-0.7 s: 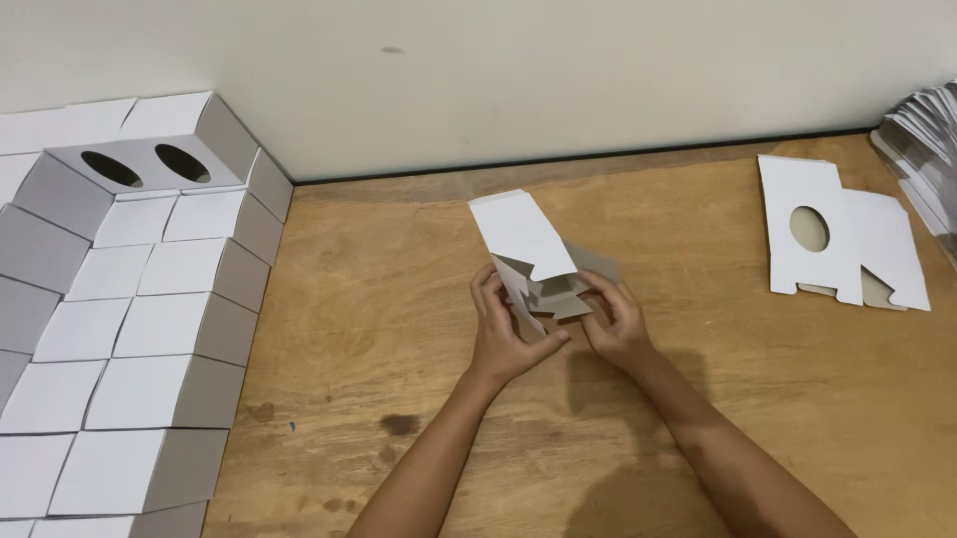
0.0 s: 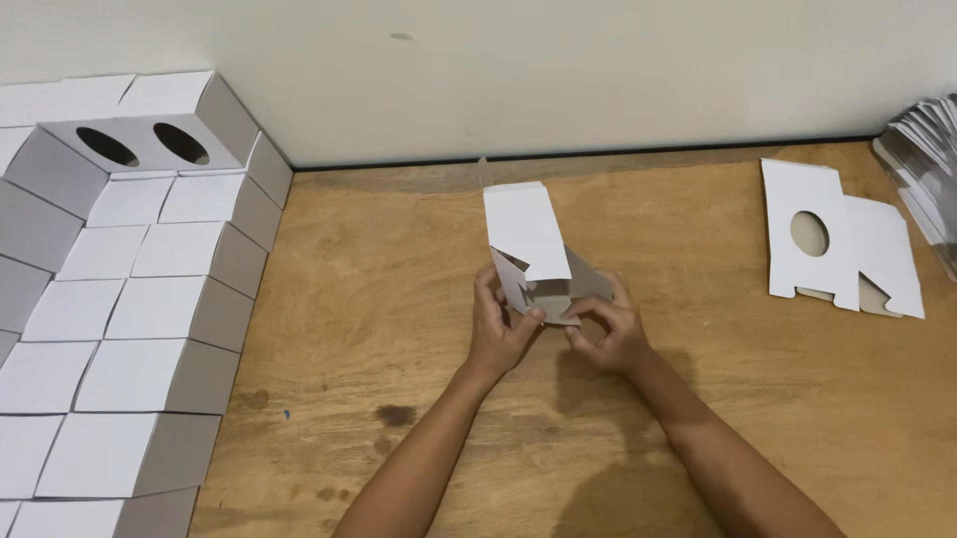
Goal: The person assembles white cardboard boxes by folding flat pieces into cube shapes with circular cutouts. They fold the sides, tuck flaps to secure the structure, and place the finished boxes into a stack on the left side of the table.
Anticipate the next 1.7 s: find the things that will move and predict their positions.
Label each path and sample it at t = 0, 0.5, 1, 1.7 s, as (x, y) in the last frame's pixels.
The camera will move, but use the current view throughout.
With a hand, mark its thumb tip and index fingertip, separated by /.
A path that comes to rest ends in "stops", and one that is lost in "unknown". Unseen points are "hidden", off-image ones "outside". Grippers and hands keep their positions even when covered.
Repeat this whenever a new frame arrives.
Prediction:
left hand: (547, 307)/(509, 267) (557, 304)/(516, 267) (561, 322)/(525, 290) (552, 309)/(531, 286)
right hand: (565, 324)/(566, 315) (566, 315)/(569, 312) (566, 331)/(575, 300) (580, 302)/(583, 284)

